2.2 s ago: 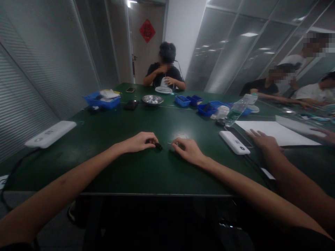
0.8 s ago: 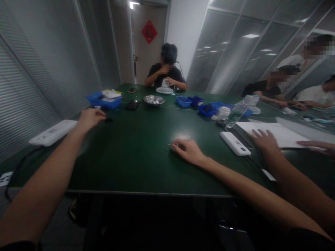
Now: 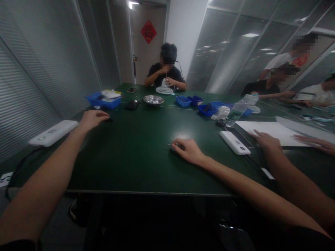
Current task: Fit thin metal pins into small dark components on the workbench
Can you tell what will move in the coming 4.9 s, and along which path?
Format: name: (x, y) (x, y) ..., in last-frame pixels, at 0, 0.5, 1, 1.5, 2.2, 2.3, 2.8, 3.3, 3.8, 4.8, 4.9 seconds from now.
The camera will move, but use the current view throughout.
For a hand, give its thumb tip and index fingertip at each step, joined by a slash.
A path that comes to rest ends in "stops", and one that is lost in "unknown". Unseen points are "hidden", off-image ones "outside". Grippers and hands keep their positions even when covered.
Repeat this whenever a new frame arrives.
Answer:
small dark component: (109, 120) (109, 119) (110, 120) (113, 122) (162, 146) stops
left hand: (108, 119)/(107, 117) (109, 119)/(107, 117) (109, 119)/(106, 118) (114, 121)/(112, 121) (160, 149)/(163, 146) (161, 149)/(164, 146) stops

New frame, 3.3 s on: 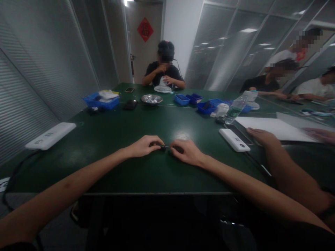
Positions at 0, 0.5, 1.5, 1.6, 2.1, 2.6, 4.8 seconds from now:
small dark component: (162, 148) (164, 149) (164, 147) (163, 147) (130, 125) (97, 120) (107, 120)
left hand: (161, 148)/(165, 147) (162, 151)/(165, 148) (162, 150)/(166, 143) (161, 150)/(165, 146) (128, 126)/(131, 124) (96, 121)/(94, 120) (100, 119)/(99, 117)

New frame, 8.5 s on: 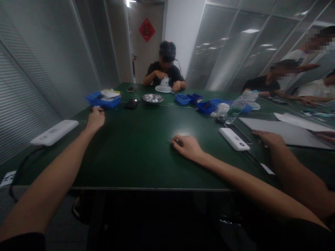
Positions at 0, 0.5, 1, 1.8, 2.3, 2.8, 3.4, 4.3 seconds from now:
small dark component: hidden (102, 113) (103, 113) (123, 115) (164, 146) (162, 144) (163, 145) (166, 144)

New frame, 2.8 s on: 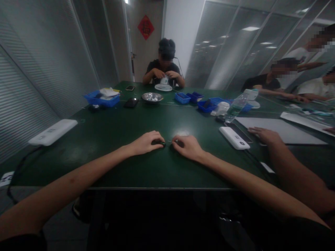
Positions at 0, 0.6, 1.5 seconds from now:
left hand: (163, 147)/(166, 144) (163, 146)/(166, 145) (166, 150)/(170, 139)

